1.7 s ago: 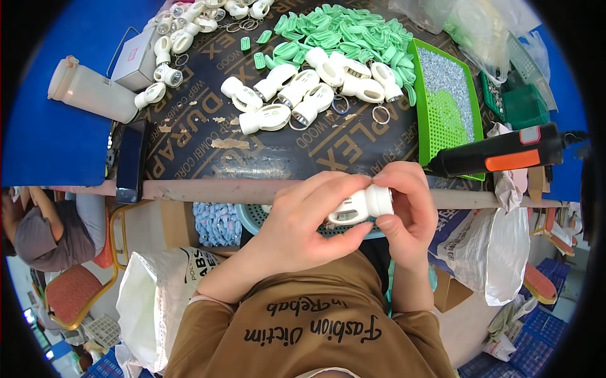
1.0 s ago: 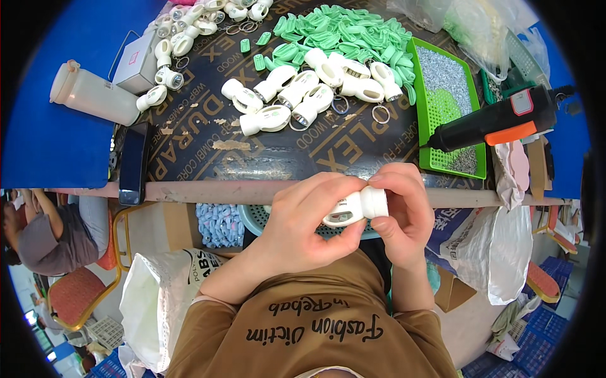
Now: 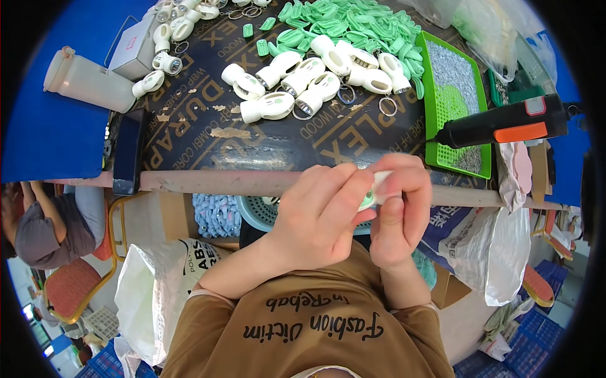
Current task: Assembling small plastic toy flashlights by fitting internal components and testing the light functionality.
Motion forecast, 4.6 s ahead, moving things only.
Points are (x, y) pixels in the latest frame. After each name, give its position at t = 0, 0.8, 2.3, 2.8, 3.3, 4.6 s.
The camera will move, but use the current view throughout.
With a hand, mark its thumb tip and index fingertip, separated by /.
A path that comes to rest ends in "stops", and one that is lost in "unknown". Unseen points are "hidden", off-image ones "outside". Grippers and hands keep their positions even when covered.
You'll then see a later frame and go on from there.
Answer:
white keychain flashlight: (369, 192) (360, 198) (346, 219) stops
white keychain flashlight: (317, 94) (317, 94) (315, 103) (360, 152) (380, 153) (342, 168)
left hand: (364, 205)/(366, 174) (347, 167)/(370, 193) unknown
right hand: (386, 196)/(378, 178) (388, 196)/(368, 180) (340, 116)/(313, 96) (369, 175)/(383, 133) (384, 168)/(384, 143) (347, 23)/(339, 16)

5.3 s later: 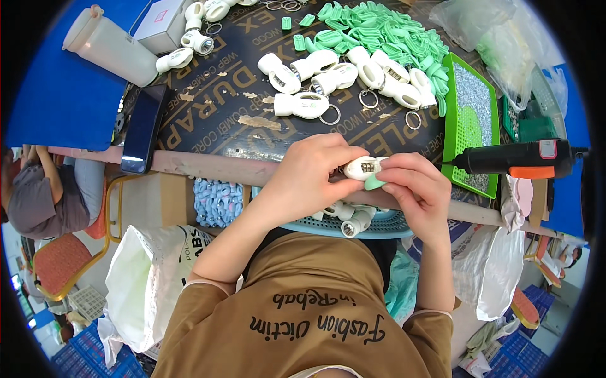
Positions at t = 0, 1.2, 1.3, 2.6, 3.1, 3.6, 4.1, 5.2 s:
white keychain flashlight: (365, 168) (372, 175) (373, 175) (376, 176) (374, 175) (374, 175) (374, 175) (380, 175)
black and orange electric screwdriver: (513, 158) (513, 158) (513, 158) (545, 203) (542, 181) (541, 175) (539, 173) (509, 172)
left hand: (357, 184)/(366, 156) (357, 191)/(371, 163) (356, 191)/(371, 163) (357, 193)/(372, 179) (358, 190)/(369, 177) (357, 189)/(367, 177) (358, 189)/(367, 177) (363, 192)/(376, 177)
right hand: (387, 185)/(384, 174) (532, 193)/(548, 179) (535, 188)/(551, 172) (567, 246)/(553, 169) (558, 200)/(538, 148) (557, 191)/(539, 151) (556, 187)/(537, 150) (553, 255)/(503, 124)

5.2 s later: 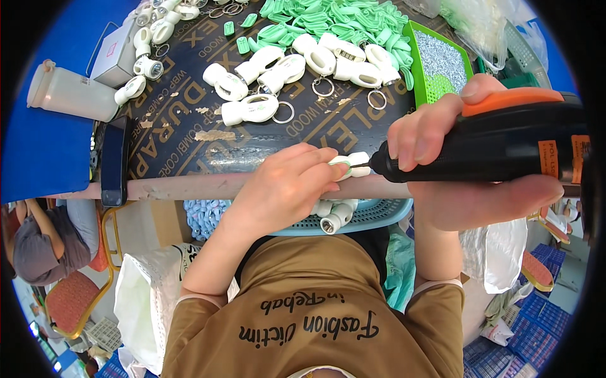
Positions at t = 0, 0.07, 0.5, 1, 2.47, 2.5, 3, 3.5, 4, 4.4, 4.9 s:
white keychain flashlight: (347, 166) (348, 166) (349, 166) (346, 167) (383, 190) (382, 190) (367, 177) (372, 198) (366, 196) (363, 210) (365, 212)
green battery cover: (344, 167) (344, 167) hidden hidden (370, 197) (370, 198) hidden hidden hidden hidden hidden
black and orange electric screwdriver: (488, 142) (488, 144) (485, 164) (463, 188) (507, 121) stops
left hand: (333, 187)/(342, 169) (333, 187)/(342, 169) (333, 187)/(340, 171) (334, 186)/(341, 172) (374, 209)/(378, 166) (373, 207)/(376, 167) (330, 144)/(370, 179) (344, 169)/(388, 199) (362, 209)/(378, 190) (360, 229)/(375, 185) (363, 237)/(376, 193)
right hand: (556, 236)/(470, 83) (554, 244)/(469, 85) (557, 275)/(462, 91) (521, 310)/(457, 125) (400, 194)/(388, 166) (401, 193)/(388, 167) (410, 183)/(370, 143) (398, 181)/(362, 162) (388, 205)/(376, 135) (383, 235)/(402, 126) (387, 237)/(397, 130)

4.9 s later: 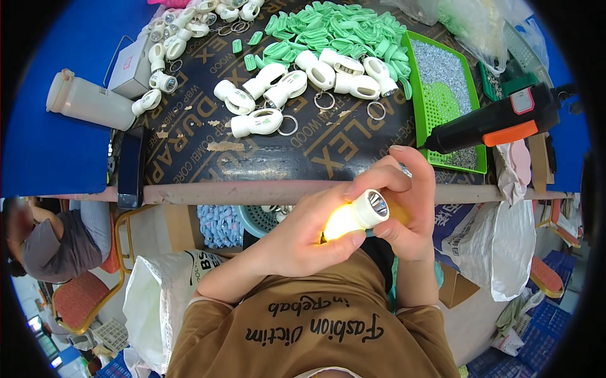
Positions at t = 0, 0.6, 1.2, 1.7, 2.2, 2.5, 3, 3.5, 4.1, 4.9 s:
white keychain flashlight: (356, 215) (354, 215) (353, 216) (322, 230) (320, 215) (299, 218) (299, 218) hidden hidden hidden
white keychain flashlight: (357, 85) (357, 85) (357, 85) (357, 85) (351, 80) (342, 123) (322, 164) (340, 177) stops
green battery cover: hidden hidden hidden hidden hidden hidden hidden hidden (369, 156) (327, 173)
left hand: (359, 240)/(371, 198) (357, 241)/(370, 197) (355, 240)/(372, 198) (325, 245)/(328, 218) (318, 236)/(323, 215) (297, 183)/(297, 154) (319, 183)/(326, 147) (334, 194)/(339, 159) (332, 191)/(335, 162) (329, 190)/(333, 162)
right hand: (376, 237)/(387, 138) (377, 240)/(386, 138) (374, 244)/(387, 142) (353, 172)/(352, 138) (356, 93)/(346, 66) (361, 132)/(354, 92) (346, 147)/(340, 137) (314, 42)/(318, 40) (371, 169)/(366, 150) (342, 188)/(329, 173)

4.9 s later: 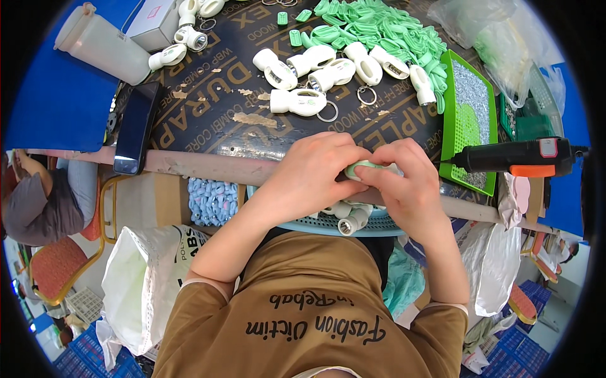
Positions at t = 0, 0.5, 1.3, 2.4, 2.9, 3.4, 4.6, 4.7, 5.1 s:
white keychain flashlight: (369, 171) (366, 170) (366, 173) (367, 173) (379, 172) stops
green battery cover: (361, 168) (358, 169) (366, 171) (359, 174) (365, 171) (372, 173) (361, 172) stops
black and orange electric screwdriver: (513, 157) (513, 157) (513, 157) (513, 157) (513, 157) (513, 157) (543, 177) (545, 178) (540, 173)
left hand: (356, 186)/(366, 159) (357, 186)/(369, 158) (360, 186)/(363, 158) (356, 188)/(368, 157) (358, 184)/(365, 162) (358, 189)/(364, 172) (355, 187)/(357, 174) stops
right hand: (371, 186)/(365, 169) (373, 185)/(365, 169) (371, 179)/(371, 161) (393, 235)/(391, 226) unknown

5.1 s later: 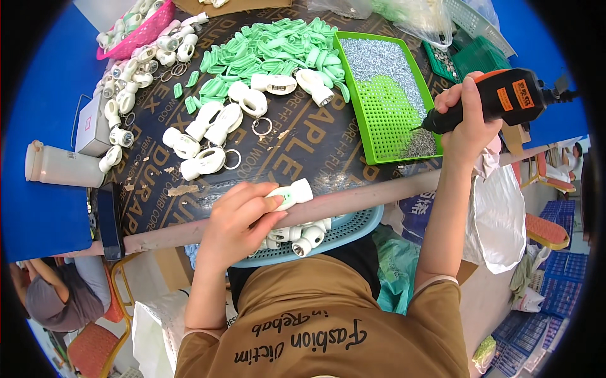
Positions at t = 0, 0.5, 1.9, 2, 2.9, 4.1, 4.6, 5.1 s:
black and orange electric screwdriver: (486, 102) (483, 103) (380, 137) (380, 136) (358, 147) (370, 147) (367, 162) (360, 163)
right hand: (463, 78)/(468, 74) (463, 81)/(466, 75) (520, 178)/(341, 65) (516, 173)/(339, 66) (511, 247)/(301, 78) (502, 249)/(307, 106) (489, 277)/(314, 123) (480, 264)/(311, 121)

